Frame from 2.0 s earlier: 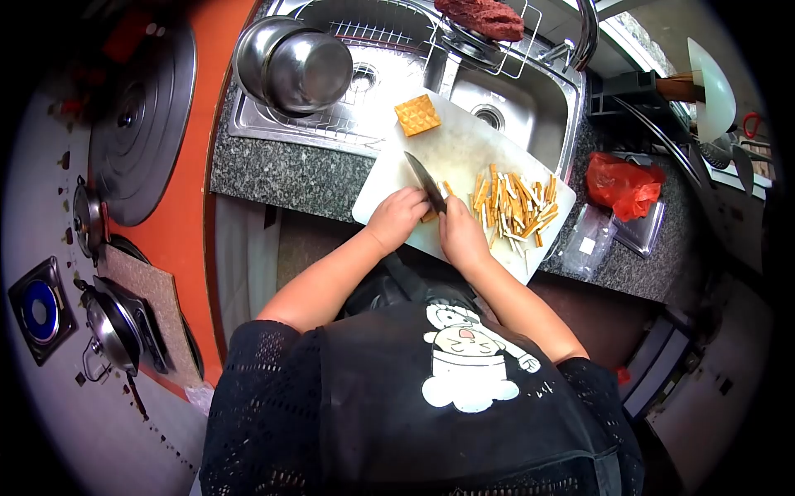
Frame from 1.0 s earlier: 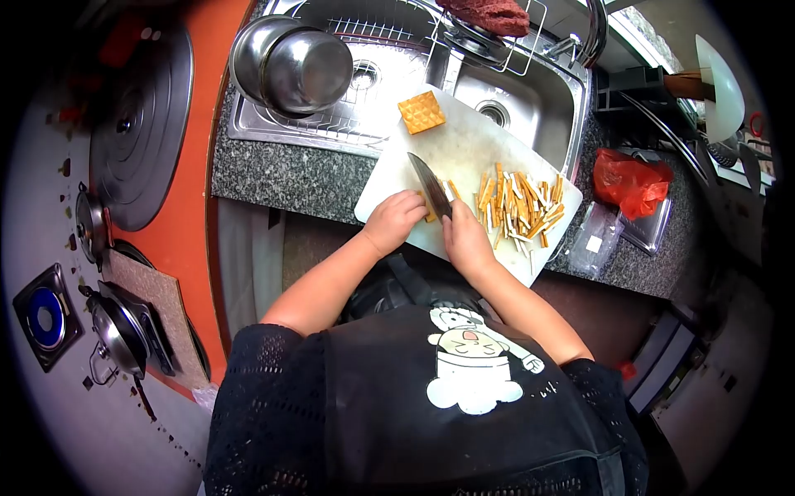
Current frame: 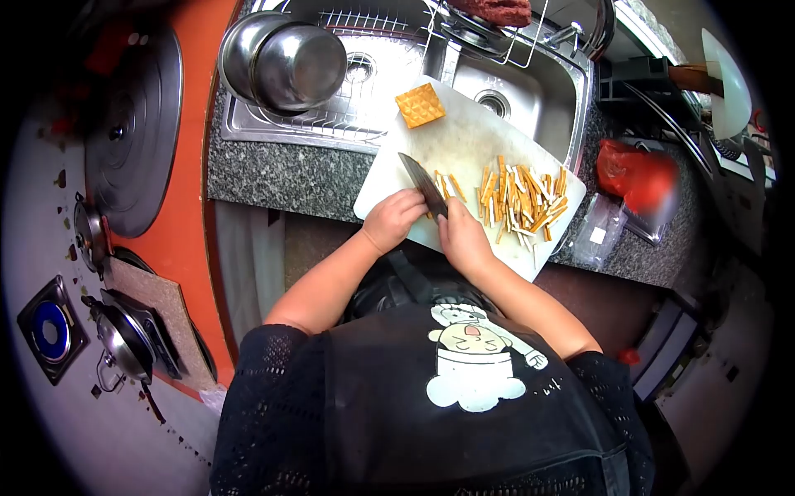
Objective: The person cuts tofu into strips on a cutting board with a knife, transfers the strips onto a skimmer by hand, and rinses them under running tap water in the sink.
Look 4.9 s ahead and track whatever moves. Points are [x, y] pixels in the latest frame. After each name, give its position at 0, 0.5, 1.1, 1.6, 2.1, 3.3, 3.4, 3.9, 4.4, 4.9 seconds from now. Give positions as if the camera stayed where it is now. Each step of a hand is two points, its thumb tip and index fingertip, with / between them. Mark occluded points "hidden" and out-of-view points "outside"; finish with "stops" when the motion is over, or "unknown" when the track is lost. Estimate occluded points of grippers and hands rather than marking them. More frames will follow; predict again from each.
kitchen knife: [427, 190] [450, 197] [523, 259] [534, 275] [486, 263] [480, 242] [479, 240] [497, 218] stops
brown tofu square: [420, 104] [420, 104] [420, 104] [420, 104] [425, 106] [429, 203] [426, 201] [433, 204] [409, 156] [460, 210]
pile of tofu strips: [522, 198] [522, 198] [534, 206] [539, 211] [525, 203] stops
left hand: [417, 214]/[425, 207] [386, 206]/[388, 200] [520, 216]/[522, 202] [542, 215]/[545, 208] [431, 130]/[424, 77] [409, 215]/[446, 170] [405, 215]/[424, 159] [431, 223]/[441, 176] [409, 182]/[410, 132] [464, 228]/[455, 196]
right hand: [441, 219]/[448, 212] [455, 224]/[464, 216] [528, 280]/[532, 277] [535, 298]/[538, 298] [495, 282]/[497, 274] [494, 270]/[497, 264] [492, 268]/[497, 262] [505, 248]/[511, 239] [503, 251]/[509, 241] [496, 259]/[505, 245]

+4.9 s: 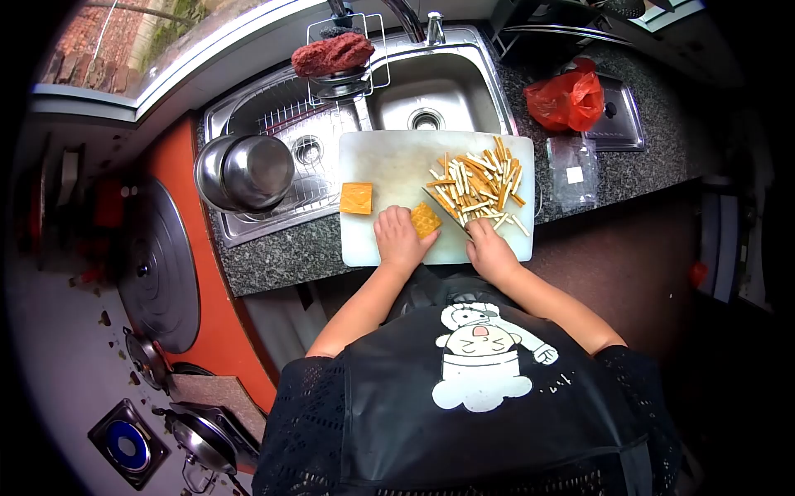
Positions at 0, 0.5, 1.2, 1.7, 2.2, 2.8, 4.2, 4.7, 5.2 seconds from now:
kitchen knife: [451, 213] [445, 209] [433, 196] [426, 196] [422, 197] [419, 193] [413, 198] [408, 197] [406, 202]
left hand: [432, 233]/[409, 211] [429, 222]/[420, 197] [424, 219]/[428, 207] [423, 219]/[428, 208] [422, 221]/[426, 211] [420, 221]/[423, 212] [416, 226]/[419, 218] [416, 229]/[418, 221] [412, 231]/[415, 224]
right hand: [469, 244]/[470, 228] [469, 241]/[466, 227] [456, 224]/[454, 213] [448, 222]/[447, 209] [446, 222]/[444, 211] [442, 216]/[442, 206] [435, 221]/[435, 212] [431, 220]/[431, 212] [429, 225]/[431, 215]

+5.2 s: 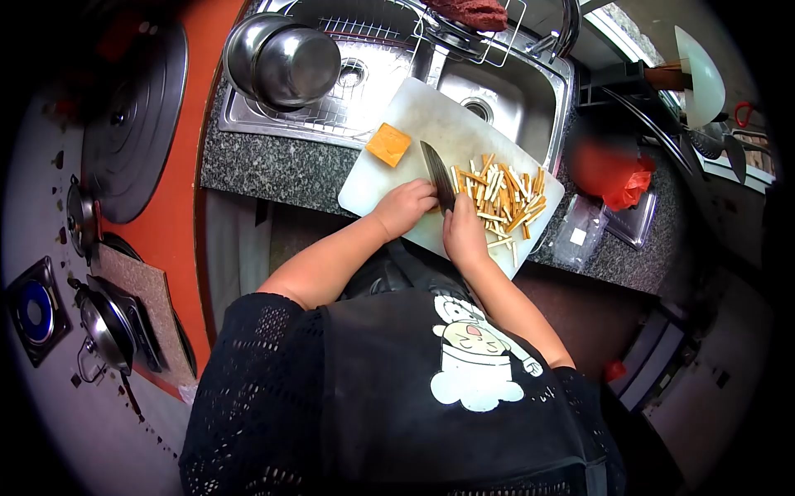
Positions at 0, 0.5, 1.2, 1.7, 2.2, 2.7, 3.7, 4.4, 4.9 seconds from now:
kitchen knife: [440, 180] [438, 181] [440, 198] [448, 184] [464, 205] [471, 204] [460, 209] [452, 205] [447, 199]
brown tofu square: [389, 144] [389, 144] [389, 144] [389, 144] [396, 146] [435, 200] [444, 207] stops
left hand: [427, 210]/[434, 205] [422, 209]/[431, 204] [421, 207]/[427, 201] [419, 205]/[425, 199] [382, 152]/[405, 129] [436, 216]/[437, 183] [435, 217]/[444, 199] [433, 211]/[440, 199] [431, 212]/[437, 201]
right hand: [450, 213]/[456, 206] [448, 215]/[453, 207] [452, 228]/[459, 219] [452, 218]/[460, 209] [473, 234]/[481, 226] [479, 235]/[486, 226] [470, 243]/[475, 234] [465, 238]/[467, 227] [460, 231]/[465, 223]

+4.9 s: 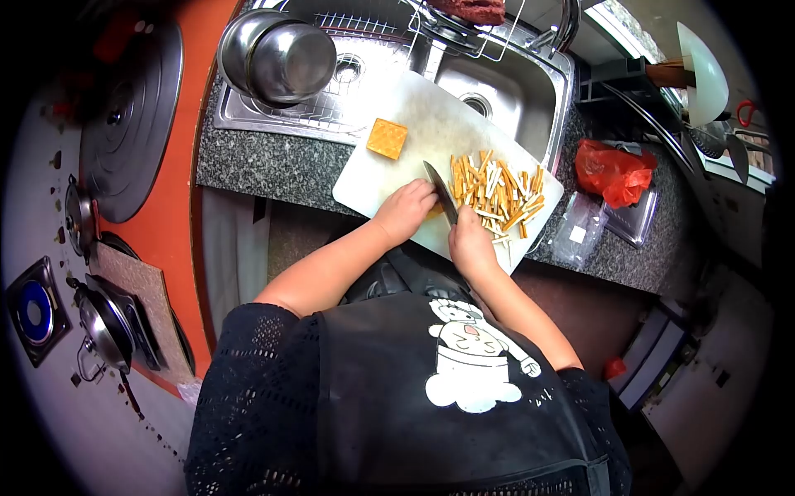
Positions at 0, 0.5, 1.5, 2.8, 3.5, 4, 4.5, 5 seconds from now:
kitchen knife: [443, 196] [437, 188] [433, 186] [425, 201] [424, 205] [420, 222] [460, 198] [457, 196]
brown tofu square: [435, 207] [431, 208] [427, 209] [420, 210] [416, 212] hidden hidden hidden
brown tofu square: [386, 138] [386, 138] [386, 138] [386, 138] [386, 138] [386, 138] [408, 152] [415, 195]
left hand: [427, 210]/[434, 198] [425, 210]/[432, 198] [420, 208]/[426, 200] [412, 211]/[421, 204] [408, 211]/[415, 205] [363, 171]/[366, 147] [396, 158]/[415, 136] [399, 213]/[416, 174]
right hand: [457, 229]/[461, 221] [449, 221]/[455, 213] [447, 220]/[451, 211] [438, 230]/[444, 222] [436, 234]/[443, 227] [440, 247]/[446, 238] [466, 226]/[476, 213] [466, 227]/[473, 215]

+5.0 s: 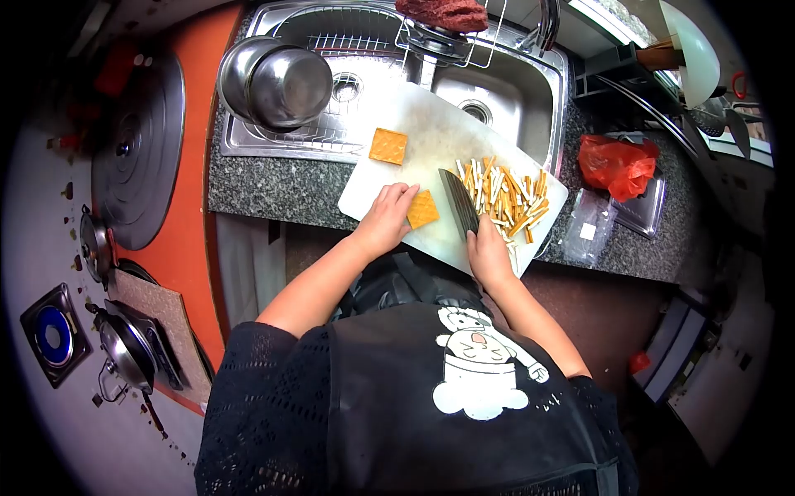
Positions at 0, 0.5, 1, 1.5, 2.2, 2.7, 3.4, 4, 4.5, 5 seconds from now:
kitchen knife: [461, 206] [449, 217] [443, 206] [440, 201] [430, 203] [425, 200] [421, 188] [420, 196] [422, 196] [438, 207]
left hand: [406, 227]/[419, 187] [420, 219]/[433, 202] [418, 216]/[429, 202] [415, 217]/[425, 205] [415, 220]/[422, 208] [411, 220]/[421, 209] [409, 219]/[418, 211] [404, 220]/[415, 211] [402, 219]/[413, 208] [418, 215]/[426, 205]
right hand: [472, 235]/[479, 223] [467, 246]/[471, 241] [458, 234]/[462, 227] [456, 230]/[460, 225] [450, 231]/[450, 222] [442, 228]/[445, 220] [435, 216]/[441, 210] [436, 224]/[440, 215] [436, 221]/[442, 214] [455, 234]/[463, 227]

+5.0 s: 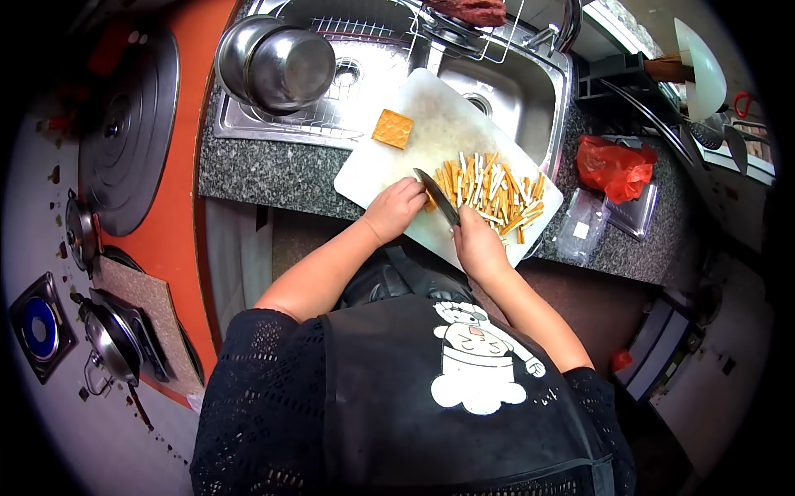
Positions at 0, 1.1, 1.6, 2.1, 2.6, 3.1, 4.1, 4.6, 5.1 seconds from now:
kitchen knife: [440, 200] [433, 199] [439, 175] [454, 200] [457, 197] [431, 192] [420, 181] [417, 181] [408, 175]
brown tofu square: [393, 129] [393, 129] [393, 129] [399, 130] [408, 192] [409, 197] [410, 198] [408, 200] [405, 203]
left hand: [418, 207]/[427, 197] [412, 206]/[421, 199] [409, 200]/[416, 194] [384, 143]/[406, 102] [394, 210]/[406, 167] [406, 210]/[409, 177] [410, 200]/[412, 184] [407, 200]/[409, 188] [399, 203]/[407, 193]
right hand: [456, 228]/[464, 222] [449, 229]/[456, 223] [445, 206]/[454, 200] [462, 226]/[470, 218] [466, 225]/[475, 216] [448, 224]/[454, 216] [437, 209]/[442, 202] [436, 207]/[438, 200] [424, 202]/[429, 195]

